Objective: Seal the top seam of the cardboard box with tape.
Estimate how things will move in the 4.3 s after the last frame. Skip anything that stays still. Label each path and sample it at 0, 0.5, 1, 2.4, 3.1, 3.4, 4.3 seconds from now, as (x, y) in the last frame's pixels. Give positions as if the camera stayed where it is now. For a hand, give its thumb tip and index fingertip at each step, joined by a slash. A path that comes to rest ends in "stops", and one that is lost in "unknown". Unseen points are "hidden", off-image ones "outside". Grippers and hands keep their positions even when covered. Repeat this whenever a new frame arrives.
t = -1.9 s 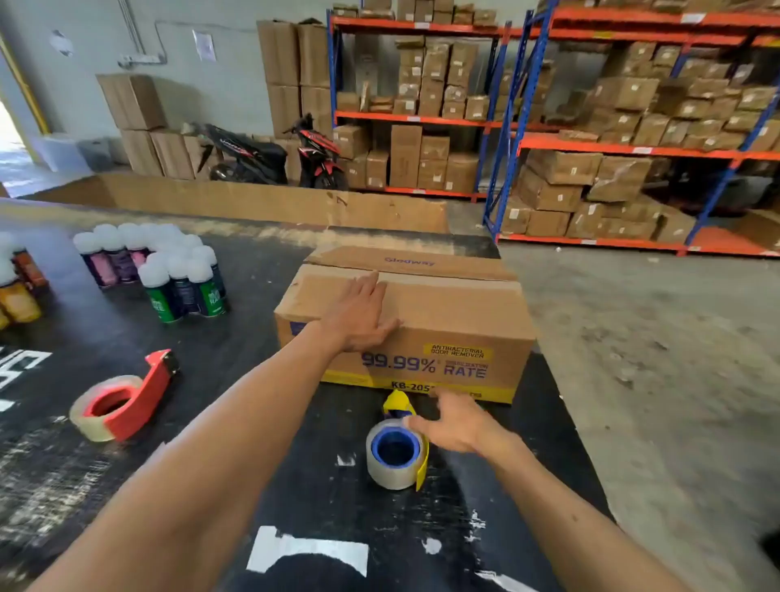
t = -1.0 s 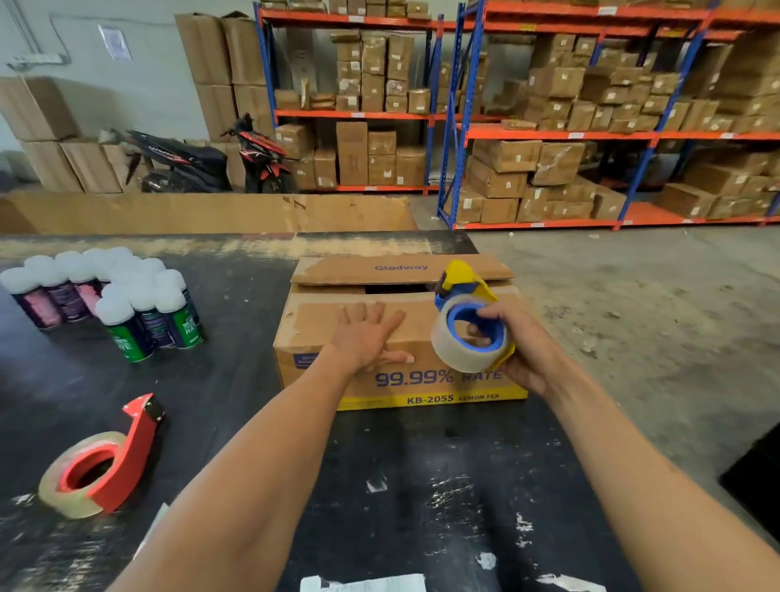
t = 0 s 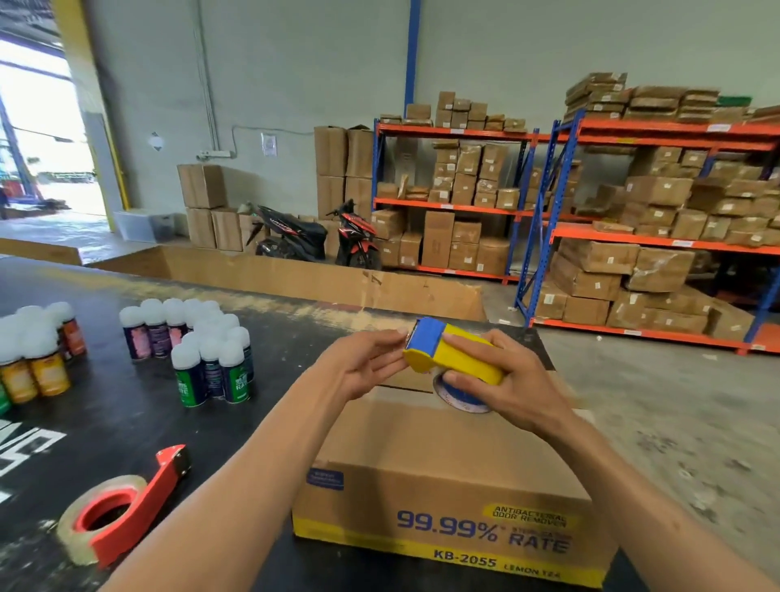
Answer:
Glodway cardboard box: (451, 470) (451, 470) (451, 470) (466, 450) (463, 452) (459, 447) (445, 445)
yellow and blue tape dispenser: (456, 364) (436, 361) (413, 375) (477, 381) (497, 385) (543, 394) (589, 406)
left hand: (407, 339)/(409, 339) (321, 356)/(326, 348) (316, 379)/(313, 374) (368, 373)/(347, 353) (432, 411)/(424, 382) (469, 425)/(434, 383) (535, 455)/(488, 388)
right hand: (452, 374)/(448, 330) (427, 359)/(417, 339) (398, 374)/(387, 355) (464, 380)/(448, 364) (483, 385)/(465, 368) (529, 393)/(512, 375) (571, 403)/(553, 383)

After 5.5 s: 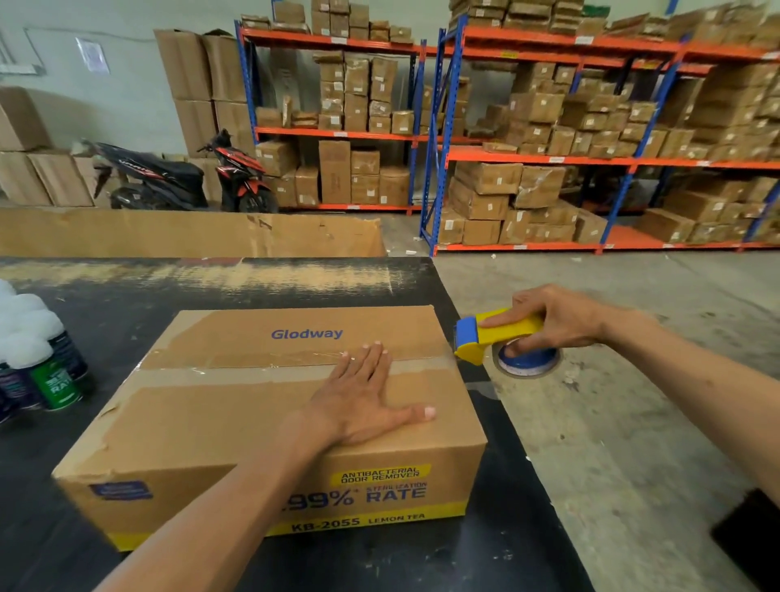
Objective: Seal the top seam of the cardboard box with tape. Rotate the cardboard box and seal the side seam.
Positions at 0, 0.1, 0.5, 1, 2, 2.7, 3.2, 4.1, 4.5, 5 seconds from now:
Glodway cardboard box: (278, 417) (280, 418) (278, 417) (276, 417) (279, 414) (334, 387) (317, 407) (241, 459) stops
yellow and blue tape dispenser: (512, 342) (512, 344) (506, 350) (517, 350) (515, 356) (454, 388) (387, 410) (281, 478) (291, 480) (266, 491)
left hand: (430, 411)/(389, 347) (431, 412)/(389, 347) (486, 406)/(421, 334) (481, 391)/(434, 338) (478, 393)/(460, 358) (400, 439)/(385, 363) (327, 491)/(347, 397) (213, 433)/(239, 421) (156, 428)/(148, 381) (174, 460)/(164, 421)
right hand: (505, 350)/(478, 320) (508, 351)/(479, 323) (507, 348)/(474, 331) (518, 355)/(487, 332) (511, 367)/(486, 344) (464, 387)/(439, 342) (392, 409)/(385, 354) (286, 509)/(272, 435) (284, 520)/(270, 442) (250, 540)/(243, 480)

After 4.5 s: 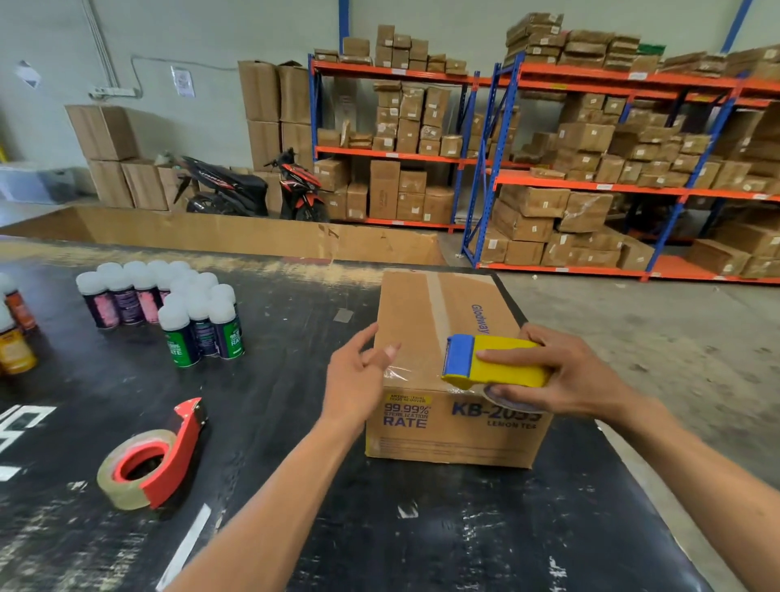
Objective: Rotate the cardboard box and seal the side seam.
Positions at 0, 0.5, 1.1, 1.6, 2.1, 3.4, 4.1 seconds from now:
Glodway cardboard box: (453, 366) (453, 366) (451, 362) (455, 361) (466, 360) (480, 361) (475, 362)
yellow and blue tape dispenser: (497, 370) (458, 389) (457, 386) (524, 391) (522, 388) (638, 393) (590, 417)
left hand: (392, 345)/(375, 320) (379, 376)/(363, 353) (413, 382)/(421, 352) (412, 390)/(411, 357) (464, 393)/(465, 359) (508, 402)/(505, 360) (569, 376)/(522, 355)
right hand: (497, 389)/(479, 350) (456, 412)/(437, 385) (455, 410)/(434, 385) (532, 420)/(500, 390) (525, 413)/(494, 384) (658, 429)/(621, 390) (617, 455)/(602, 430)

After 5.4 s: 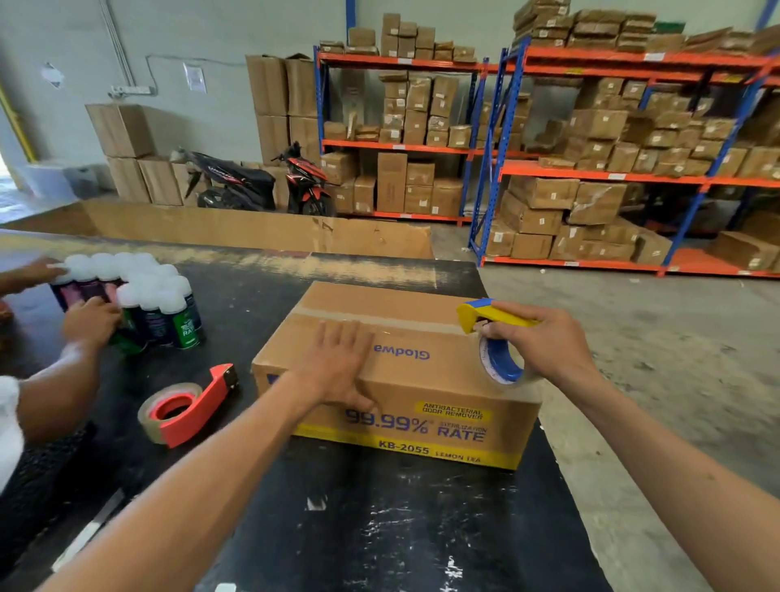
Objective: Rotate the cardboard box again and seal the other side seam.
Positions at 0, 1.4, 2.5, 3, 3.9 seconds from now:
Glodway cardboard box: (400, 370) (393, 350) (374, 351) stops
yellow and blue tape dispenser: (496, 342) (461, 364) (436, 359) (394, 382) (390, 372)
left hand: (377, 408)/(371, 329) (401, 409)/(392, 340) (378, 347)/(372, 328) (347, 362)/(354, 361) (303, 367)/(292, 350)
right hand: (482, 322)/(491, 302) (453, 347)/(460, 327) (430, 366)/(436, 328) (390, 401)/(389, 357) (389, 401)/(371, 374)

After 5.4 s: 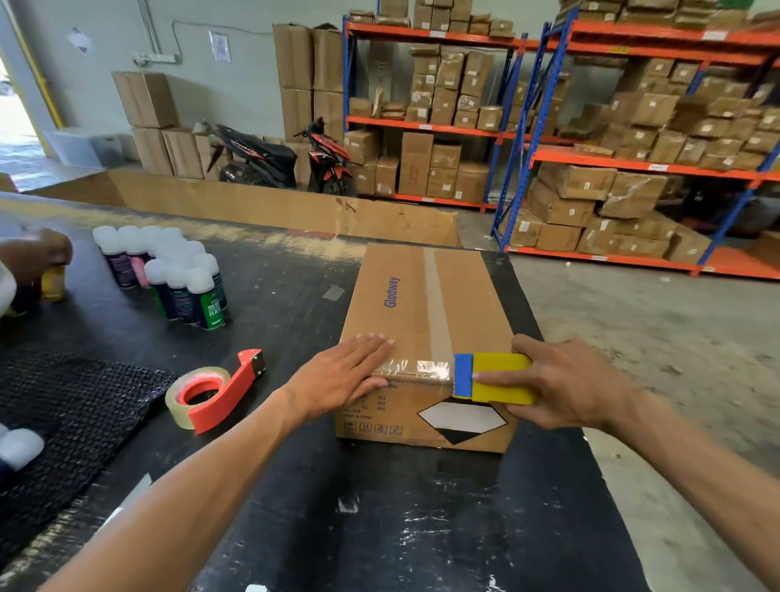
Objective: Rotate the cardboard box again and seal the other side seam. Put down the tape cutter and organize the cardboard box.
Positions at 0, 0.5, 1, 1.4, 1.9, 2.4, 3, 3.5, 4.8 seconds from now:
yellow and blue tape dispenser: (495, 378) (495, 382) (570, 387) (569, 385) (597, 382) (553, 426) (578, 406) (574, 443) (556, 466)
left hand: (382, 378)/(386, 342) (433, 386)/(445, 347) (434, 383)/(445, 344) (491, 389)/(502, 350) (483, 399)/(499, 351) (515, 395)/(506, 351) (526, 369)/(491, 329) (484, 377)/(451, 339) (396, 385)/(397, 329)
right hand: (504, 411)/(477, 384) (506, 421)/(478, 389) (588, 419)/(549, 381) (583, 419)/(549, 384) (612, 416)/(579, 384) (579, 461)/(556, 444) (600, 466)/(573, 424) (554, 432)/(543, 404) (445, 352)/(451, 330)

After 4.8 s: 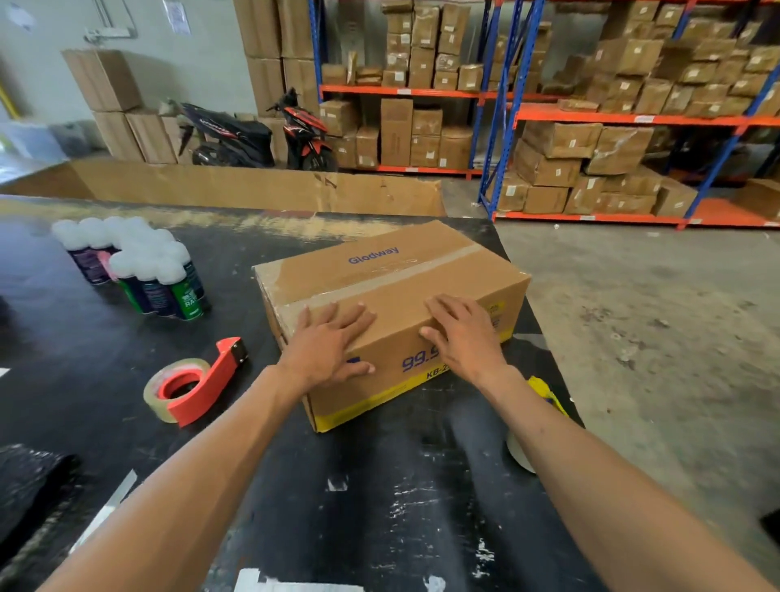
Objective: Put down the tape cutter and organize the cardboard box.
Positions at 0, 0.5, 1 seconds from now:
left hand: (376, 363)/(374, 306) (321, 367)/(326, 297) (313, 366)/(319, 297)
right hand: (424, 326)/(431, 303) (484, 350)/(497, 299) (476, 348)/(495, 299)

